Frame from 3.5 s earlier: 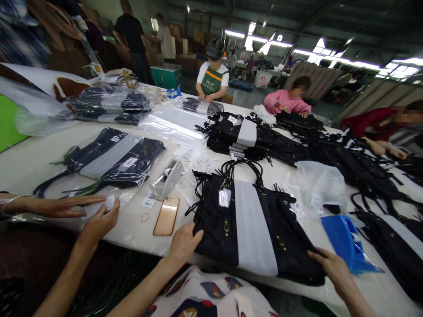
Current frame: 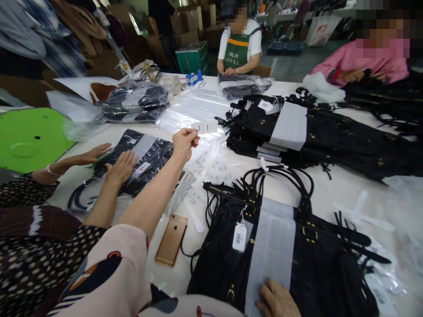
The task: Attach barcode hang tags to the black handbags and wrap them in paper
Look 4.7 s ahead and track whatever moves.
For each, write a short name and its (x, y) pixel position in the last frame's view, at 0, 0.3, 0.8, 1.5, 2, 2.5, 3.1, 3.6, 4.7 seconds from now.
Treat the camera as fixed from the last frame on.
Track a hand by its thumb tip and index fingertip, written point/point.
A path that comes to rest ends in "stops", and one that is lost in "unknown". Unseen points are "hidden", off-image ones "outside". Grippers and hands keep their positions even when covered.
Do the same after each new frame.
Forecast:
stack of black handbags with paper bands: (274, 260) (274, 260) (274, 260) (274, 260) (274, 260) (274, 275) (273, 280) (271, 262) (274, 258)
thin rectangular printed hang tag: (207, 128) (207, 117) (281, 189) (294, 239) (308, 295) (308, 227) (295, 181) hidden (283, 205)
left hand: (197, 131)/(194, 131) (200, 123)/(197, 124) (270, 184)/(264, 184) (254, 201)/(249, 211) (250, 192)/(251, 194) (262, 231)/(263, 231) (258, 258)/(261, 244) (234, 195)/(239, 197) (247, 193)/(255, 190)
right hand: (260, 301)/(262, 300) (261, 301)/(262, 302) (246, 223)/(233, 214) (263, 223)/(258, 219) (296, 234)/(288, 231) (302, 199)/(295, 198) (277, 154)/(275, 157) (265, 198)/(261, 197) (259, 196)/(256, 198)

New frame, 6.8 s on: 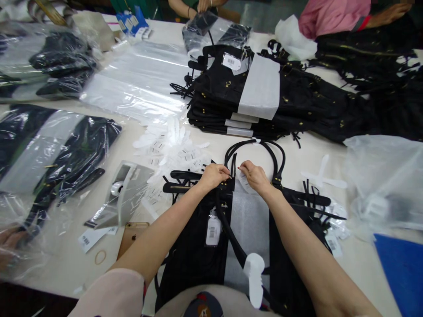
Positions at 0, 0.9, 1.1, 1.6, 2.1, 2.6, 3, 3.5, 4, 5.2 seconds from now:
thin rectangular printed hang tag: (243, 181) (238, 182) (238, 181) (237, 182) (236, 183) (233, 183) stops
left hand: (227, 178)/(230, 175) (235, 175)/(235, 176) (235, 175)/(235, 175) (232, 174)/(232, 174) (232, 175)/(232, 175) (230, 171)/(231, 173) (229, 172)/(232, 173) (229, 172)/(231, 175) (229, 173)/(231, 175) (228, 176)/(231, 178)
right hand: (239, 168)/(239, 169) (235, 167)/(233, 168) (236, 165)/(234, 168) (236, 170)/(234, 169) (236, 167)/(233, 168) (236, 167)/(236, 169) (235, 169)/(235, 170) (235, 170)/(235, 171) (233, 172)/(233, 174) (231, 174)/(231, 175)

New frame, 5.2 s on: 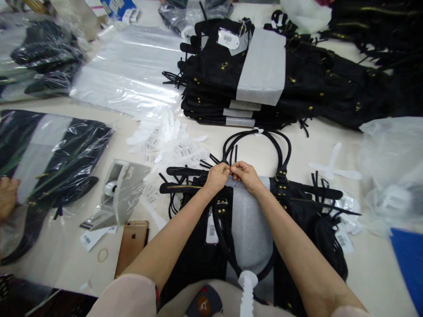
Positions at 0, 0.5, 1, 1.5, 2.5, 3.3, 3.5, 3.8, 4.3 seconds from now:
thin rectangular printed hang tag: (233, 181) (228, 176) (230, 171) (200, 211) (206, 211) stops
white rounded barcode hang tag: hidden hidden hidden hidden (345, 200) (331, 186) (267, 182) (246, 185) (260, 182)
left hand: (228, 171)/(231, 173) (217, 168)/(219, 168) (209, 162)/(211, 160) (224, 177)/(225, 171) (222, 175)/(216, 167) (224, 177)/(223, 162) (224, 180)/(227, 161) (226, 180)/(232, 171) (224, 175)/(226, 176)
right hand: (230, 169)/(232, 170) (230, 180)/(229, 170) (226, 169)/(229, 158) (200, 207)/(201, 198) (338, 202)/(354, 204) (337, 196)/(324, 170) (271, 190)/(255, 165) (250, 190)/(235, 174) (262, 185)/(252, 173)

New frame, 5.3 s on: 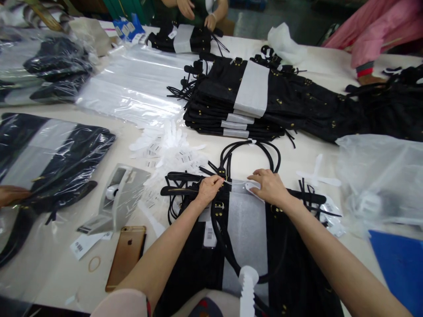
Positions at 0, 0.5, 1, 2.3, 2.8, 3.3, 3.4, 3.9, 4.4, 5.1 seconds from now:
white rounded barcode hang tag: (252, 187) (253, 187) (255, 188) (257, 188) (256, 186) (252, 187) (252, 187) (252, 185) (244, 184) (241, 183)
left hand: (223, 179)/(223, 185) (222, 179)/(222, 185) (222, 181)/(222, 187) (215, 175)/(218, 176) (217, 180)/(220, 176) (221, 179)/(222, 178) (222, 179)/(221, 177) (217, 178)/(219, 179) (203, 172)/(207, 172) (205, 174)/(208, 174)
right hand: (249, 188)/(245, 179) (232, 183)/(230, 184) (233, 181)/(232, 183) (228, 180)/(226, 183) (226, 179)/(226, 181) (223, 176)/(224, 181) (223, 177)/(224, 181) (225, 180)/(223, 181) (221, 177)/(217, 173) (217, 173)/(214, 173)

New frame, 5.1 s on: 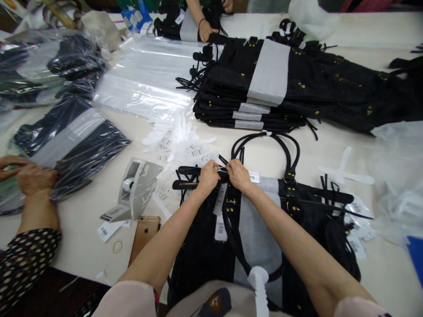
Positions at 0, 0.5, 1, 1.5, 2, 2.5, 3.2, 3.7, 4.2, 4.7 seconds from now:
white rounded barcode hang tag: (254, 178) (250, 178) (245, 178) (234, 179) (235, 182) (231, 180) (225, 176) (228, 178) (226, 180) (212, 185)
left hand: (216, 168)/(219, 168) (225, 167)/(226, 166) (224, 168)/(221, 163) (221, 177)/(224, 165) (232, 193)/(233, 173) (232, 194)/(231, 169) (226, 189)/(221, 166) (224, 177)/(220, 165) (222, 172)/(221, 165) (205, 186)/(203, 175)
right hand: (228, 167)/(226, 167) (234, 166)/(231, 167) (244, 176)/(244, 174) (236, 178)/(237, 175) (233, 176)/(237, 172) (234, 172)/(232, 168) (225, 180)/(228, 165) (230, 181)/(228, 171) (234, 181)/(229, 179) (242, 180)/(242, 175)

